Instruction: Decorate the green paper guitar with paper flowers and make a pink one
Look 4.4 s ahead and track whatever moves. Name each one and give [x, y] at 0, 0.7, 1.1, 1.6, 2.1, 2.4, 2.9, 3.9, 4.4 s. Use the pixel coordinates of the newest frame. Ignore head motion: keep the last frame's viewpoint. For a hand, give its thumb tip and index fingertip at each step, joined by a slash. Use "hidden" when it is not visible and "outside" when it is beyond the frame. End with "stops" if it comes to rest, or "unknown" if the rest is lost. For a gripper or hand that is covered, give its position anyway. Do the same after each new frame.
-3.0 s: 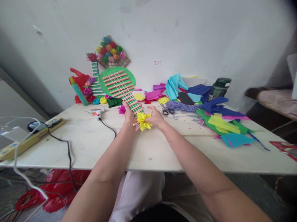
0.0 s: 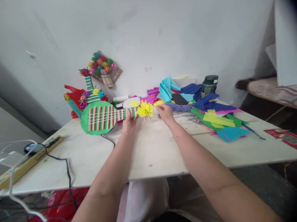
left hand: [130, 112]/[128, 110] [133, 113]/[131, 111] [134, 114]/[132, 111] [134, 114]/[131, 112] [133, 113]/[130, 112] [133, 112]/[131, 111] [136, 112]/[133, 110] [133, 113]/[131, 113] [132, 114]/[131, 112]
right hand: [156, 107]/[155, 108] [157, 111]/[155, 109] [157, 112]/[155, 110] [158, 112]/[155, 112] [153, 115]/[154, 118] [152, 117]/[154, 118] [153, 117]/[154, 116] [157, 114]/[153, 111] [150, 117]/[148, 115]

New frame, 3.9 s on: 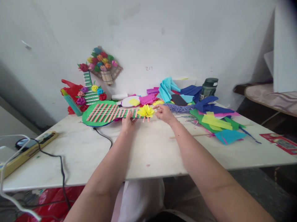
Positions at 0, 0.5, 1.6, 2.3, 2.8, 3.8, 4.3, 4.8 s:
green paper guitar with yellow flower: [114, 113] [116, 112] [118, 110] [121, 110] [112, 112] [116, 109] [129, 105] [123, 105]
left hand: [132, 112]/[130, 111] [131, 112]/[130, 111] [134, 113]/[133, 111] [134, 113]/[134, 112] [130, 111]/[128, 109] [132, 112]/[131, 109] [139, 116]/[139, 112] [136, 114]/[136, 111]
right hand: [156, 114]/[153, 110] [149, 117]/[147, 115] [148, 119]/[150, 121] [150, 112]/[152, 116] [150, 118]/[148, 115] [156, 105]/[156, 110] [151, 111]/[155, 116] [155, 122]/[152, 122]

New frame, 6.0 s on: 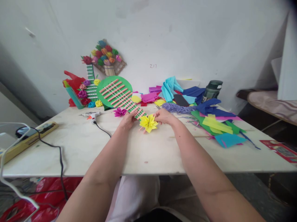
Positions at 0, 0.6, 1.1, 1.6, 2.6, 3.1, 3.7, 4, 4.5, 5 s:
green paper guitar with yellow flower: [123, 101] [115, 103] [116, 103] [116, 103] [112, 103] [114, 100] [114, 101] [113, 101] [132, 103] [146, 107]
left hand: [138, 111]/[136, 107] [135, 109]/[132, 107] [134, 109]/[132, 107] [135, 109]/[132, 108] [133, 108]/[129, 106] [138, 108]/[134, 107] [136, 109]/[132, 106] [135, 108]/[131, 106] [141, 113]/[141, 110] [149, 118]/[150, 114]
right hand: [156, 121]/[155, 122] [151, 116]/[149, 115] [146, 118]/[147, 116] [150, 116]/[150, 116] [147, 116]/[145, 114] [149, 115]/[149, 116] [154, 115]/[153, 116] [153, 115]/[152, 116] unknown

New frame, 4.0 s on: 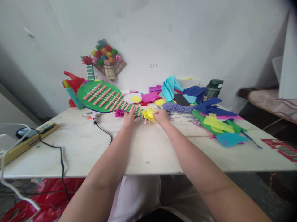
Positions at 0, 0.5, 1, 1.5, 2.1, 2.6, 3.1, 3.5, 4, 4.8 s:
green paper guitar with yellow flower: [114, 101] [132, 103] [147, 107] [156, 106] [159, 106] [158, 98] [154, 99] stops
left hand: [136, 108]/[131, 106] [141, 113]/[141, 110] [149, 118]/[151, 114] [147, 118]/[149, 119] [149, 120]/[151, 115] [153, 111]/[151, 105] [152, 106]/[150, 104] [156, 105]/[155, 105] [156, 108]/[156, 107] [158, 110]/[158, 110]

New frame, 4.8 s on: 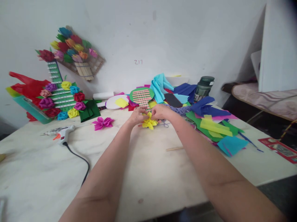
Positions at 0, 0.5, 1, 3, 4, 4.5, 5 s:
right hand: [153, 119]/[154, 118] [152, 114]/[150, 113] [151, 118]/[147, 118] [150, 116]/[146, 117] [155, 121]/[156, 123] [152, 121]/[153, 123] [151, 121]/[153, 123]

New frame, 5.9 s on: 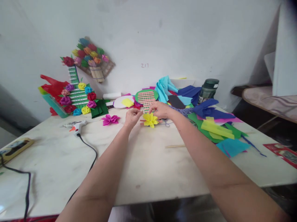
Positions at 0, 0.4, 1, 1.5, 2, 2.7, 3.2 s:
left hand: [142, 111]/[141, 115] [144, 116]/[142, 117] [144, 117]/[143, 118] [145, 117]/[144, 118] [147, 119]/[147, 119] stops
right hand: [155, 114]/[149, 114] [155, 123]/[151, 122] [153, 122]/[151, 123] [152, 119]/[151, 120] [151, 121]/[149, 121] [151, 120]/[149, 117] [152, 121]/[150, 120]

